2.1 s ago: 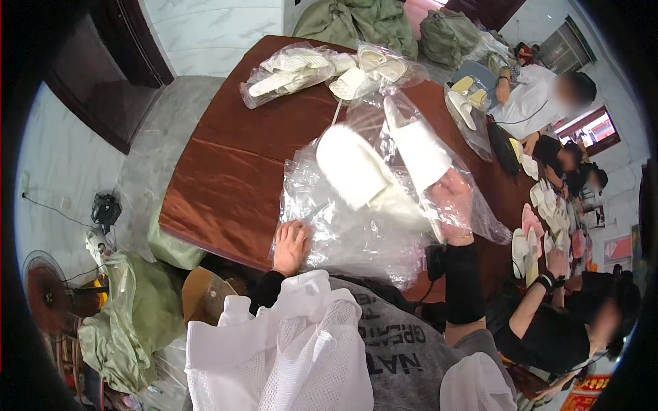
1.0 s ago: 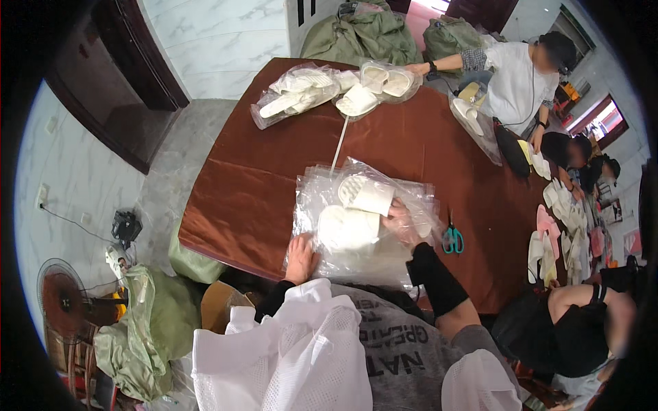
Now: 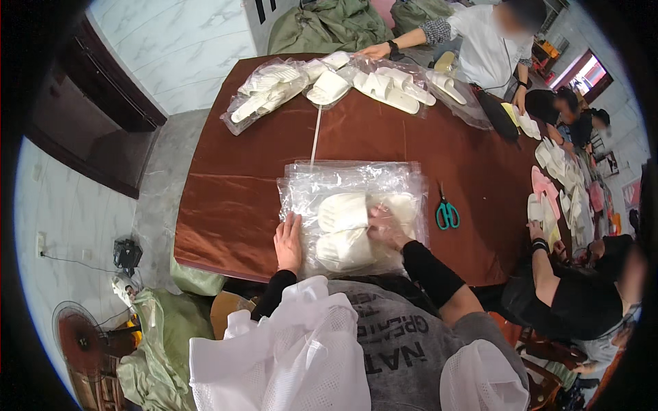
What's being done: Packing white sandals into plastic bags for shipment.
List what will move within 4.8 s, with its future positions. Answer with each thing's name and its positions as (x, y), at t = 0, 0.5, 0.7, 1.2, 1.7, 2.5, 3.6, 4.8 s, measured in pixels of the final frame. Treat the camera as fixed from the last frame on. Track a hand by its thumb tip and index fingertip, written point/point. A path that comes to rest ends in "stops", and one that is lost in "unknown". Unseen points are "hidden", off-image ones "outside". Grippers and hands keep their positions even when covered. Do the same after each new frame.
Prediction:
white slide sandal: (362, 213) (497, 181) (461, 142) (350, 198) stops
white slide sandal: (357, 249) (467, 197) (418, 181) (339, 236) (345, 233) stops
teal-handled scissors: (446, 211) (446, 211) (446, 211) (446, 211) (443, 208) (441, 223) (414, 209) (435, 228)
left hand: (298, 232)/(300, 215) (298, 233)/(298, 217) (300, 234)/(298, 218) (281, 235)/(282, 218) (283, 223)/(284, 213) (351, 231)/(349, 220) (308, 208)/(314, 209) (203, 303)/(194, 302)
right hand: (371, 231)/(370, 223) (489, 199)/(494, 187) (457, 182)/(461, 162) (397, 208)/(394, 200) (436, 227)/(442, 210) (439, 230)/(451, 220) (411, 219)/(419, 203) (373, 217)/(374, 217)

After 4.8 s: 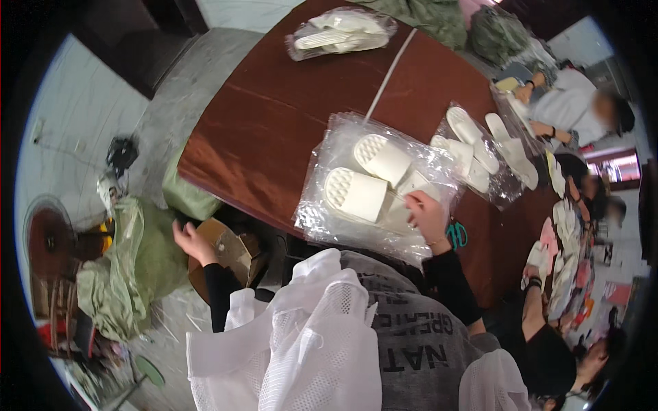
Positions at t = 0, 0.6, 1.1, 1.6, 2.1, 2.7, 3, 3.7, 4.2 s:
white slide sandal: (396, 170) (396, 170) (396, 170) (382, 164) (511, 214) (515, 229) (518, 239) stops
white slide sandal: (374, 201) (417, 201) (414, 187) (400, 176) (510, 223) (516, 229) stops
white slide sandal: (472, 139) (472, 139) (472, 139) (472, 139) (472, 139) (469, 138) (519, 125) (402, 161) (380, 170)
white slide sandal: (460, 162) (460, 162) (460, 162) (460, 162) (460, 162) (458, 162) (519, 150) (383, 199) (362, 210)
clear plastic bag: (475, 156) (475, 156) (475, 156) (475, 156) (475, 156) (470, 152) (528, 134) (421, 181) (391, 191)
left hand: (187, 229)/(177, 226) (340, 169)/(349, 153) (334, 173)/(343, 152) (330, 174)/(333, 150) (334, 170)/(333, 147) (323, 188)/(326, 166) (323, 191)/(331, 170) (320, 183)/(320, 164) (328, 181)/(325, 159)
right hand: (407, 199)/(406, 198) (420, 211)/(422, 211) (424, 223)/(422, 213) (391, 199)/(393, 193) (494, 233)/(499, 227) (510, 156)/(506, 157) (550, 90)/(541, 90) (510, 164)/(496, 152) (464, 213)/(458, 198)

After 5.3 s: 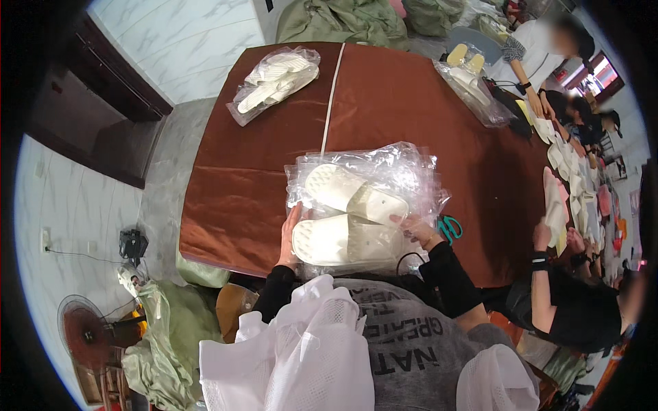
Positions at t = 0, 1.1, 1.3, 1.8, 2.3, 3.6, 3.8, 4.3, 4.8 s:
teal-handled scissors: (448, 227) (448, 227) (448, 227) (448, 227) (448, 227) (419, 188) (370, 202) (351, 203) (446, 217)
white slide sandal: (356, 194) (370, 191) (414, 194) (533, 131) (368, 185) (361, 189) stops
white slide sandal: (347, 239) (366, 239) (418, 240) (508, 197) (371, 235) (363, 241) stops
left hand: (310, 225)/(300, 204) (314, 213)/(313, 195) (309, 215)/(307, 196) (308, 215)/(305, 197) (312, 211)/(309, 194) (316, 198)/(320, 200) (314, 201)/(317, 202) (309, 205)/(312, 206) (193, 313)/(195, 312)
right hand: (393, 221)/(394, 227) (410, 221)/(409, 219) (454, 212)/(449, 214) (561, 202)/(557, 196) (417, 213)/(418, 210) (420, 204)/(426, 176) (376, 213)/(374, 188) (358, 211)/(355, 192) (445, 214)/(449, 202)

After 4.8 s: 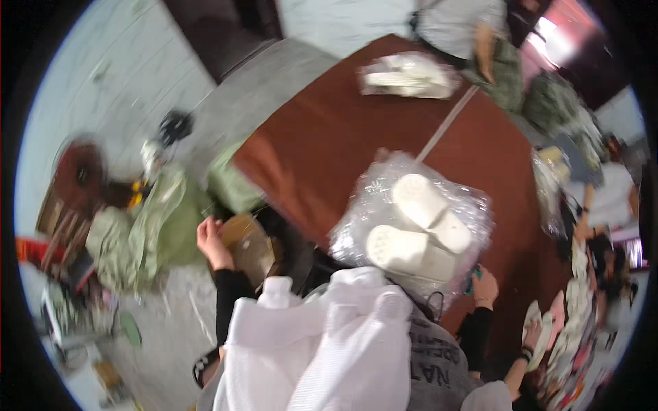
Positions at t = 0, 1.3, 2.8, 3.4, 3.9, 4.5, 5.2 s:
white slide sandal: (411, 255) (411, 255) (411, 255) (411, 255) (422, 253) (415, 253) (517, 224)
left hand: (209, 219)/(211, 218) outside (433, 196)/(429, 194) (364, 209)/(365, 214) (373, 215)/(376, 214) (381, 205)/(383, 184) (384, 201)/(385, 177)
right hand: (473, 275)/(481, 268) (468, 278)/(473, 271) (437, 296)/(437, 291) (459, 348)/(460, 349) (422, 265)/(422, 268) (400, 253)/(401, 242) (475, 250)/(470, 239)

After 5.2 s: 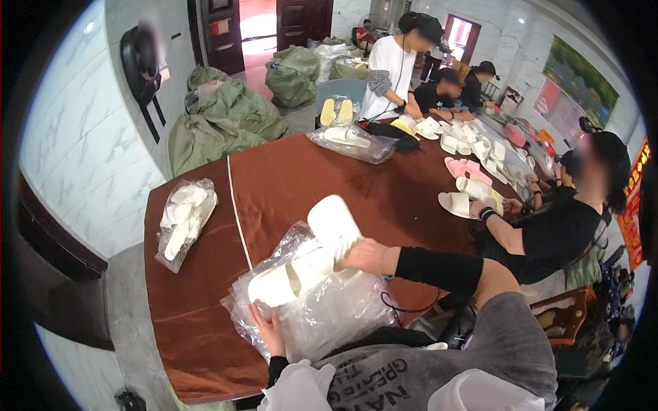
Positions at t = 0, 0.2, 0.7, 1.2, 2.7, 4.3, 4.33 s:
white slide sandal: (291, 279) (291, 279) (296, 284) (295, 281) (388, 220) stops
white slide sandal: (337, 231) (323, 259) (345, 265) (313, 284) (392, 201) stops
clear plastic bag: (185, 214) (185, 214) (185, 214) (185, 214) (185, 214) (175, 197) (177, 202)
left hand: (273, 315)/(253, 304) (275, 317)/(255, 305) (275, 315)/(253, 302) (270, 320)/(248, 306) (427, 398)/(452, 368) (295, 326)/(282, 309) (293, 328)/(280, 311)
right hand: (351, 265)/(339, 264) (339, 296)/(334, 279) (354, 283)/(356, 279) (327, 307)/(323, 297) (354, 294)/(349, 286) (173, 157)/(170, 159) (169, 165)/(165, 167)

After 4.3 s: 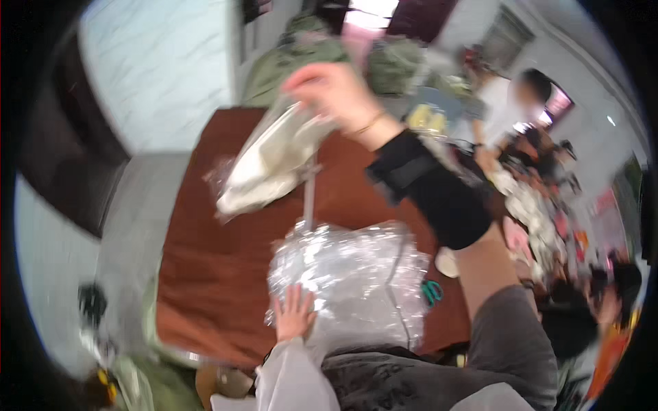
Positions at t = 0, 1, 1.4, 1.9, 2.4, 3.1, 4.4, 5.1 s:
pair of white slide sandals: (272, 156) (342, 311) (340, 308) (338, 312) (344, 305) (360, 289) (479, 260) (479, 260)
clear plastic bag: (280, 144) (353, 305) (349, 304) (343, 305) (345, 299) (346, 291) (341, 284) (341, 284)
bagged pair of white sandals: (242, 192) (242, 192) (242, 192) (242, 192) (242, 192) (242, 192) (242, 192) (277, 177)
left hand: (313, 316)/(308, 294) (301, 310)/(294, 289) (300, 310)/(294, 292) (290, 310)/(290, 293) (300, 311)/(294, 292) (302, 309)/(295, 289) (294, 315)/(287, 297) (297, 206)/(297, 175)
right hand: (290, 95)/(281, 95) (403, 287)/(396, 286) (374, 306)/(378, 292) (371, 307)/(367, 298) (379, 312)/(370, 300) (394, 294)/(391, 289) (355, 302)/(357, 278) (358, 305)/(360, 282)

